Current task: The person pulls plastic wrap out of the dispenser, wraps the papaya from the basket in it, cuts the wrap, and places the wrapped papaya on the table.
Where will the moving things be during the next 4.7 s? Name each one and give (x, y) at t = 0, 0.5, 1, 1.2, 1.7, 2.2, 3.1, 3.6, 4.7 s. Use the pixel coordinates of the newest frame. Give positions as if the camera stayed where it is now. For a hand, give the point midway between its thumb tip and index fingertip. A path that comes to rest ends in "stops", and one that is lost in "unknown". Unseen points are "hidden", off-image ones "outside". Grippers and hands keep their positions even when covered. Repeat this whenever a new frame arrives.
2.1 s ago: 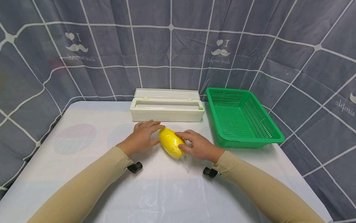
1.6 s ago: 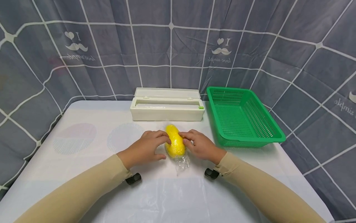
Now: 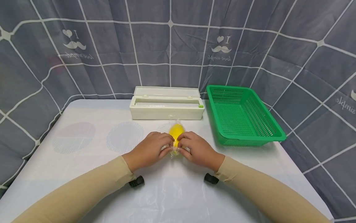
left hand: (170, 150) (171, 150) (171, 148) (171, 149) (171, 144) (170, 138) (171, 139) (172, 143) (173, 148)
right hand: (177, 150) (175, 147) (176, 148) (175, 147) (174, 141) (175, 138) (176, 138) (177, 139) (177, 144)

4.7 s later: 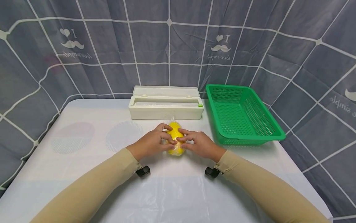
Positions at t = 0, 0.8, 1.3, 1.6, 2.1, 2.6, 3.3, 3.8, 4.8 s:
left hand: (173, 148) (173, 148) (171, 146) (169, 143) (168, 134) (166, 137) (163, 143) (163, 145) (162, 156)
right hand: (177, 144) (176, 145) (177, 145) (179, 144) (179, 145) (183, 140) (178, 139) (174, 137) (173, 133)

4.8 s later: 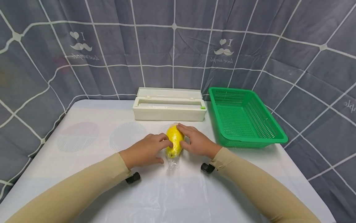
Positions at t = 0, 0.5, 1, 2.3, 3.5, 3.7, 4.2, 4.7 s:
left hand: (166, 156) (168, 155) (167, 150) (168, 142) (169, 138) (170, 136) (168, 140) (168, 135)
right hand: (176, 133) (175, 133) (173, 153) (172, 140) (173, 133) (173, 133) (172, 133) (171, 136)

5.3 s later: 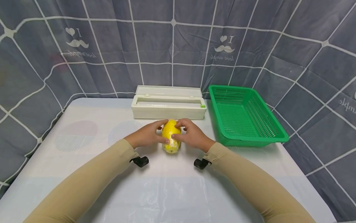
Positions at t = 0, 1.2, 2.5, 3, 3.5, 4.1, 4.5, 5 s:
left hand: (168, 130) (168, 131) (169, 133) (169, 133) (165, 133) (162, 135) stops

